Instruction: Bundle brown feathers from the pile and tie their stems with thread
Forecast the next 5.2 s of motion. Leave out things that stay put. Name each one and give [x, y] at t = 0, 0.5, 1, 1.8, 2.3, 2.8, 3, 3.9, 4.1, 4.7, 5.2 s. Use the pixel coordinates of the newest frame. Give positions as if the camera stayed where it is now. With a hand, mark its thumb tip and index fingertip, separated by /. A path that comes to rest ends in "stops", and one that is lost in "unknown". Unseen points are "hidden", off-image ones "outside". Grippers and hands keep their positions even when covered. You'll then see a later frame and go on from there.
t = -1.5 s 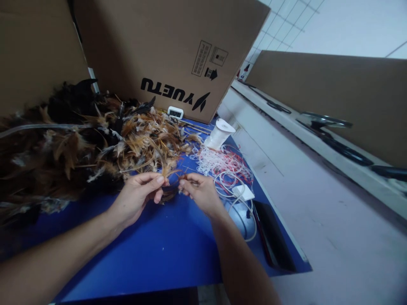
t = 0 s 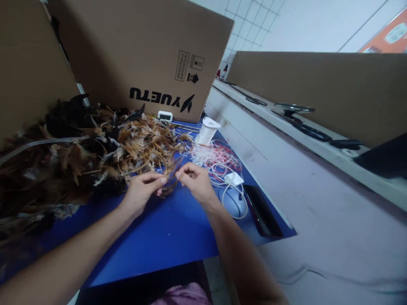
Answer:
left hand: [168, 180]/[167, 179] [167, 178]/[164, 177] [174, 185]/[173, 185] [171, 181]/[173, 185] [170, 183]/[171, 186] [170, 182]/[169, 187] [172, 185]/[173, 188] [172, 180]/[170, 184] stops
right hand: [175, 174]/[179, 176] [177, 171]/[180, 177] [176, 173]/[178, 175] [178, 174]/[176, 172] [188, 174]/[182, 174] [179, 184]/[176, 179] [175, 182]/[173, 180] [178, 173]/[175, 172] [176, 174]/[173, 173] [175, 175]/[171, 177] [173, 176]/[170, 179]

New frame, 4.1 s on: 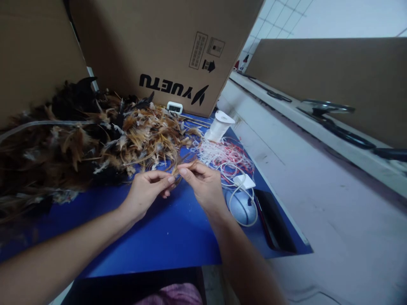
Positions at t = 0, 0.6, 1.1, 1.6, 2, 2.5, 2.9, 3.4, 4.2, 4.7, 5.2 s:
bundle of brown feathers: [177, 169] [177, 169] [176, 168] [178, 169] [178, 168] [176, 166] [173, 164] [173, 164] [175, 170] [176, 171] [181, 178]
left hand: [177, 179]/[175, 182] [177, 179]/[175, 181] [176, 180]/[175, 181] [175, 179]/[174, 180] [174, 178]/[173, 182] [174, 177]/[172, 181] [173, 174]/[171, 183] [174, 176]/[172, 183] [175, 181]/[174, 187] [175, 182]/[173, 188] [176, 188]/[174, 191]
right hand: [181, 169]/[177, 169] [179, 171]/[175, 172] [178, 172]/[174, 174] [209, 158]/[206, 155] [192, 177]/[186, 161] [204, 159]/[203, 156] [192, 167]/[193, 165] [188, 170]/[189, 167] [184, 174]/[184, 171] [181, 176]/[182, 174] [204, 163]/[205, 161]

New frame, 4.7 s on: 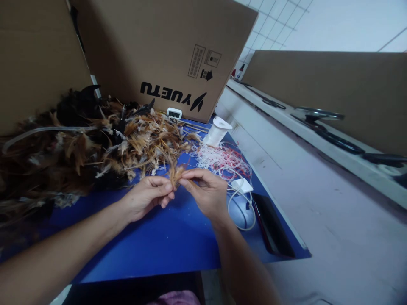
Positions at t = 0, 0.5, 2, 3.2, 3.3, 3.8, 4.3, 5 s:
bundle of brown feathers: [176, 175] [180, 182] [171, 169] [174, 172] [174, 172] stops
left hand: [175, 186]/[173, 192] [176, 192]/[174, 195] [170, 176]/[169, 180] [173, 180]/[170, 184] stops
right hand: [181, 180]/[182, 178] [203, 167]/[204, 165] [188, 176]/[184, 171] [185, 179]/[180, 177] [184, 179]/[179, 179] [182, 180]/[178, 181] [180, 181]/[177, 182] [195, 171]/[190, 167]

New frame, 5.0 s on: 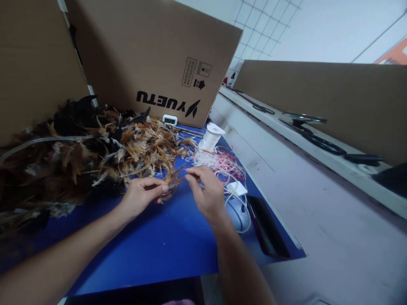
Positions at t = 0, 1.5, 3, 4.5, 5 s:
bundle of brown feathers: [172, 179] [157, 162] [167, 173] [165, 174] [169, 180]
left hand: [169, 188]/[168, 190] [156, 173]/[155, 178] [165, 182]/[164, 184] [165, 184]/[165, 189] [167, 190]/[165, 196]
right hand: [190, 176]/[185, 173] [168, 185]/[167, 187] [175, 183]/[167, 183] [174, 184]/[172, 182] [175, 184]/[174, 184]

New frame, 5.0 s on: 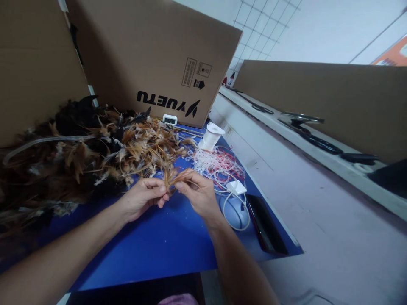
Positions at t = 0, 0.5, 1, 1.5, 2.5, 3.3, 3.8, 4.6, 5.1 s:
bundle of brown feathers: [170, 179] [171, 181] [171, 181] [176, 196] [146, 156] [154, 161] [162, 165] [156, 161] [165, 171]
single brown feather: [164, 195] [164, 195] [164, 195] [164, 195] [164, 195] [167, 197] [174, 191] [143, 199] [173, 181]
left hand: [169, 189]/[166, 195] [169, 190]/[167, 196] [169, 191]/[167, 195] [172, 203]/[169, 208] [149, 168]/[145, 172] [155, 169]/[154, 173] [161, 174]/[160, 178] [155, 168]/[155, 171] [164, 177]/[162, 180]
right hand: [176, 183]/[175, 183] [172, 187]/[172, 186] [173, 187]/[174, 184] [176, 184]/[173, 184] [171, 187]/[168, 188] [170, 186]/[170, 188] [182, 175]/[184, 170] [149, 200]/[151, 204] [177, 181]/[170, 180]

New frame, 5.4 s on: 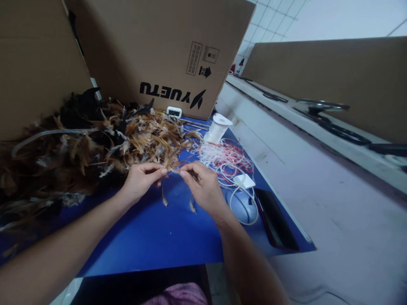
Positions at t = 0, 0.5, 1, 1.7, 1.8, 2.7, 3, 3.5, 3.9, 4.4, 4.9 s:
bundle of brown feathers: [170, 164] [173, 167] [175, 171] [179, 177] [179, 177] [168, 156] [163, 155] [171, 163] [173, 167] [161, 165] [162, 184]
single brown feather: [181, 172] [193, 204] [191, 207] [196, 214] [196, 214] [198, 193] [187, 199] [181, 198] [182, 198] [182, 198] hidden
left hand: [168, 171]/[167, 173] [167, 172]/[167, 172] [168, 175]/[171, 177] [168, 181]/[172, 180] [168, 182]/[172, 181] [165, 167]/[165, 169] [162, 164]/[161, 168] [168, 174]/[167, 179] [170, 175]/[169, 179] [162, 174]/[162, 178] [163, 187]/[163, 190]
right hand: [183, 172]/[180, 175] [179, 172]/[184, 179] [178, 174]/[180, 179] [183, 179]/[183, 182] [183, 180]/[182, 182] [202, 160]/[201, 160] [186, 172]/[186, 168] [176, 180]/[190, 157] [210, 166]/[206, 157] [185, 188]/[167, 175] [179, 193]/[172, 190]

